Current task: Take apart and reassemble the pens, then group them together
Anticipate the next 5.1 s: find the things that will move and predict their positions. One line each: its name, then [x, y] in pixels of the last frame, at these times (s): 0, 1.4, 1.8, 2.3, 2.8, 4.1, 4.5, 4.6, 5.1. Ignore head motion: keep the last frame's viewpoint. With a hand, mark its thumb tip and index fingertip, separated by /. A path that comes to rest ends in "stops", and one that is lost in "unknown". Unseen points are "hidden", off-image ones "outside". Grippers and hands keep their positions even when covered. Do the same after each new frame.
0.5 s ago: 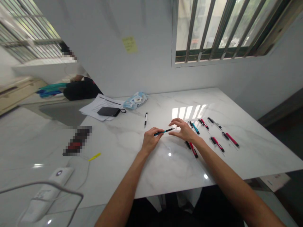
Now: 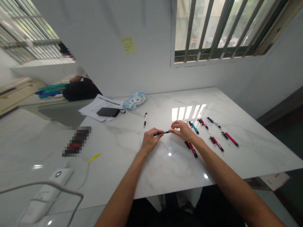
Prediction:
teal and black pen: [162, 133] [163, 128] [158, 123] [147, 120] stops
black pen grip section: [190, 124] [190, 124] [190, 124] [190, 124] [190, 124] [190, 124] [188, 117] [164, 127] [158, 128]
left hand: [163, 134]/[164, 133] [148, 128]/[149, 124] [145, 128]/[146, 124] [142, 131]/[142, 124] [143, 131]/[143, 125] [151, 131]/[155, 124] [159, 130]/[159, 126] [165, 132]/[164, 128] [157, 129]/[160, 127]
right hand: [169, 131]/[171, 132] [171, 131]/[169, 130] [163, 125]/[163, 124] [149, 124]/[150, 120] [146, 125]/[148, 122] [194, 126]/[186, 116] [187, 123]/[182, 113] [166, 134]/[159, 123] [187, 120]/[185, 117]

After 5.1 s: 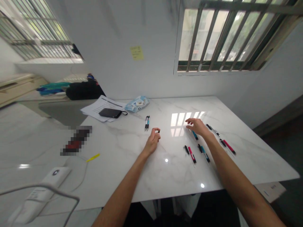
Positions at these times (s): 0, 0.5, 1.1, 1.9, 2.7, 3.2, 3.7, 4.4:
teal and black pen: [195, 135] [195, 135] [195, 135] [195, 135] [195, 135] [195, 135] [187, 133] [169, 136]
black pen grip section: [159, 131] [164, 135] [165, 136] [167, 136] [167, 135] [161, 130] [167, 129] [165, 130]
left hand: [158, 132]/[161, 131] [167, 136]/[166, 135] [168, 138]/[167, 136] [170, 138]/[168, 136] [168, 137]/[166, 135] [164, 131]/[164, 132] [171, 132]/[170, 133] [170, 133]/[169, 131]
right hand: [188, 126]/[186, 122] [171, 133]/[172, 131] [170, 135]/[170, 134] [170, 137]/[171, 138] [168, 133]/[170, 140] [200, 139]/[193, 121] [191, 141]/[188, 119] [193, 132]/[192, 130]

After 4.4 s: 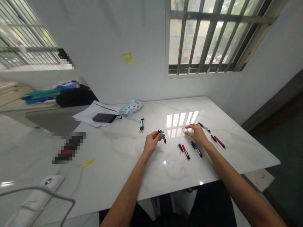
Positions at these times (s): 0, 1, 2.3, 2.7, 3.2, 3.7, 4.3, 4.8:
thin pen refill: hidden hidden [184, 128] [178, 126] [166, 122] [168, 129] [164, 130] [166, 131]
left hand: [163, 133]/[163, 132] [168, 138]/[167, 137] [168, 138]/[168, 137] [168, 138]/[167, 137] [167, 138]/[167, 137] [167, 138]/[167, 137] [165, 136]/[165, 134] [168, 139]/[167, 137]
right hand: [186, 131]/[186, 129] [172, 130]/[171, 130] [190, 131]/[190, 132] [182, 127]/[180, 125] [168, 132]/[168, 132] [167, 131]/[168, 133] [176, 129]/[175, 127] [180, 127]/[179, 128]

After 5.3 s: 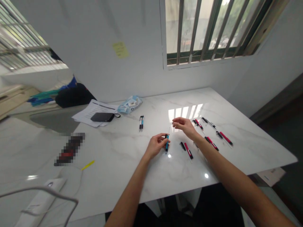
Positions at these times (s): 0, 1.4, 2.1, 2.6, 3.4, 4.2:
teal and black pen: [167, 143] [160, 135] [158, 136] [161, 137] stops
black pen grip section: hidden [177, 118] [172, 128] [170, 133] stops
left hand: [170, 140]/[169, 136] [164, 135]/[164, 134] [161, 136]/[162, 134] [164, 137]/[165, 136] stops
right hand: [173, 124]/[173, 122] [177, 120]/[175, 118] [171, 130]/[170, 128] [168, 135]/[168, 134] [170, 133]/[171, 134] [170, 134]/[172, 135]

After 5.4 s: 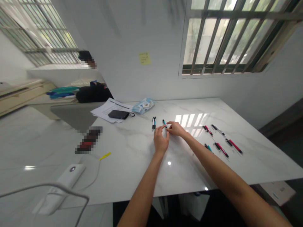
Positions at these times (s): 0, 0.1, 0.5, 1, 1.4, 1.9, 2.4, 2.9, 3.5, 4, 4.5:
teal and black pen: [165, 124] [163, 124] [157, 124] stops
black pen grip section: [194, 148] [194, 148] [194, 148] [194, 148] [194, 148] [190, 139] [181, 137] [181, 139] stops
left hand: [167, 133]/[166, 126] [163, 132]/[161, 125] [156, 131]/[152, 125] [161, 132]/[160, 125] [172, 134]/[174, 129] [185, 139]/[183, 138] [183, 139]/[183, 137] [184, 140]/[184, 139] stops
right hand: [168, 129]/[167, 124] [164, 128]/[163, 123] [157, 128]/[157, 123] [178, 132]/[175, 128] [201, 152]/[192, 138] [193, 145]/[188, 133] [193, 146]/[189, 140] [188, 138]/[188, 136] [188, 139]/[188, 136] [188, 140]/[188, 140] [188, 140]/[188, 140]

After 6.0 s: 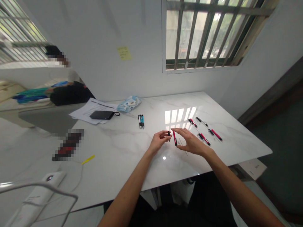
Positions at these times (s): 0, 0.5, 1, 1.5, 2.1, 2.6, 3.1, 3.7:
red pen barrel: [175, 138] [167, 135] [169, 137] [169, 138] [169, 137] stops
thin pen refill: [185, 151] [185, 151] [185, 151] [185, 151] [181, 144] [178, 136] [173, 125] [167, 127]
left hand: [172, 137]/[171, 133] [167, 133]/[167, 130] [171, 138]/[171, 135] [172, 139]/[171, 137] [172, 138]/[171, 135] [171, 137]/[170, 134] [172, 138]/[170, 135] [170, 135]/[168, 132]
right hand: [179, 145]/[171, 130] [179, 147]/[177, 142] [181, 134]/[177, 134] [173, 133]/[172, 134] [184, 147]/[184, 145] [182, 131]/[180, 130] [174, 126]/[175, 125] [178, 142]/[176, 139]

